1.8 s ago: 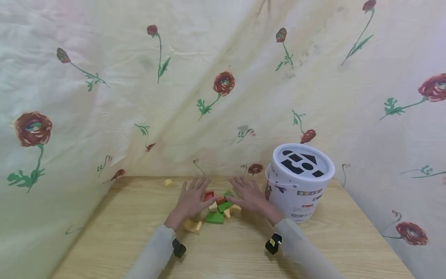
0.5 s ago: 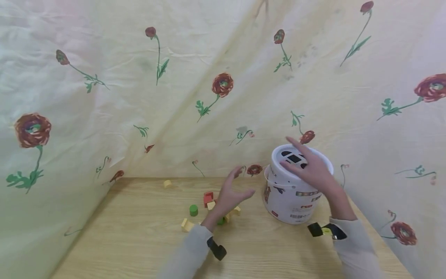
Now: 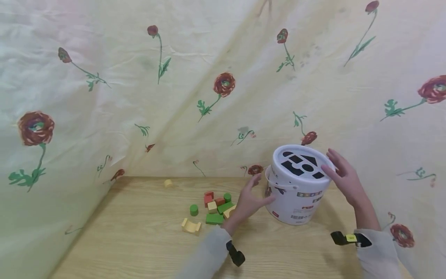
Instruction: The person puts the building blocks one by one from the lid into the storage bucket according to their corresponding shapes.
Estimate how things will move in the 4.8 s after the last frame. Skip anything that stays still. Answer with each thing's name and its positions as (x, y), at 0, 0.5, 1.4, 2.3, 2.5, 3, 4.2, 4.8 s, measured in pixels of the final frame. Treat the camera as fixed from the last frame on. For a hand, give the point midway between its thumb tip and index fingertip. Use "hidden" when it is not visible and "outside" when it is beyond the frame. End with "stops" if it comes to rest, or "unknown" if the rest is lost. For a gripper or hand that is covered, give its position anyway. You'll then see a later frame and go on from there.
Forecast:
white storage bucket with shape-sorter lid: (298, 185) (299, 186) (277, 185) (266, 183) stops
yellow arch block: (191, 227) (191, 227) (191, 227) (191, 227) (191, 227) (191, 227) (192, 226) (193, 217)
left hand: (275, 183) (282, 180) (261, 176) (249, 174) (244, 178) (217, 199) (193, 224) (193, 213)
right hand: (335, 157) (333, 168) (308, 170) (297, 166) stops

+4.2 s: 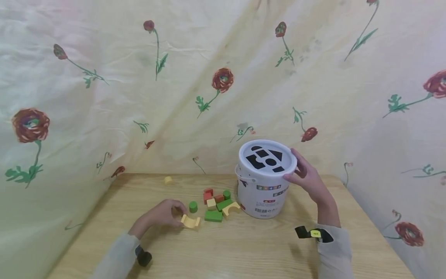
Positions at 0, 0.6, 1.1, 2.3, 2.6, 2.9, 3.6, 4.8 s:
yellow arch block: (190, 222) (191, 214) (197, 192) (239, 158) (246, 157) (251, 156) (256, 160) (254, 158)
left hand: (191, 221) (192, 210) (198, 189) (238, 151) (245, 150) (250, 148) (258, 150) (258, 151)

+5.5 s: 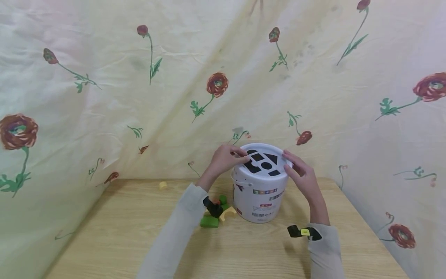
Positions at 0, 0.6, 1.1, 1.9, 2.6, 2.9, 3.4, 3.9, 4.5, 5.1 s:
yellow arch block: (228, 212) (228, 212) (228, 212) (228, 212) (230, 213) (229, 214) (230, 214) (231, 213) (222, 192) (217, 163)
left hand: (255, 157) (245, 159) (233, 188) (235, 215) (240, 217) (241, 216) (240, 216) (238, 214) (230, 194) (225, 166)

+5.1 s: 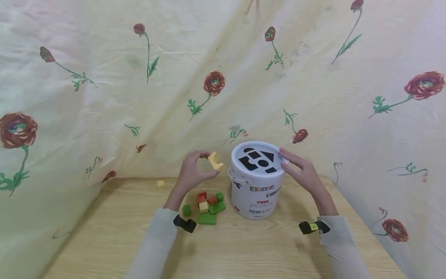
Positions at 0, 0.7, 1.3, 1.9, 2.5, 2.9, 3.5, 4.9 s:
yellow arch block: (215, 161) (236, 154) (243, 157) (246, 159) (247, 159) hidden hidden hidden
left hand: (223, 164) (243, 153) (252, 157) (254, 158) (255, 158) (253, 158) (245, 157) (228, 192)

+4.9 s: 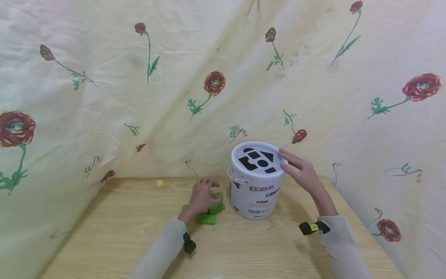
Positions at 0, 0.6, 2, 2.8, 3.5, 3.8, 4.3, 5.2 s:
green cylinder block: (219, 195) (218, 196) (220, 186) (219, 159) (246, 153) (253, 156) (260, 157) (263, 159)
left hand: (227, 192) (228, 196) (227, 186) (226, 158) (253, 152) (260, 155) (267, 156) (270, 158)

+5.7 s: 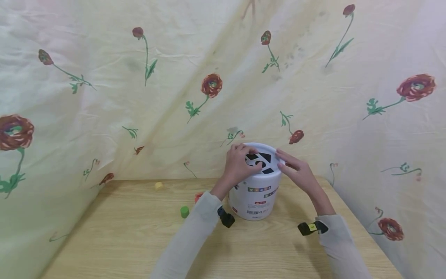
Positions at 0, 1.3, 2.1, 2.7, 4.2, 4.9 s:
small yellow block: (158, 185) (158, 185) (158, 185) (158, 185) (169, 193) (169, 193)
left hand: (266, 157) (208, 167) (172, 184) (168, 189) (177, 194) (179, 192)

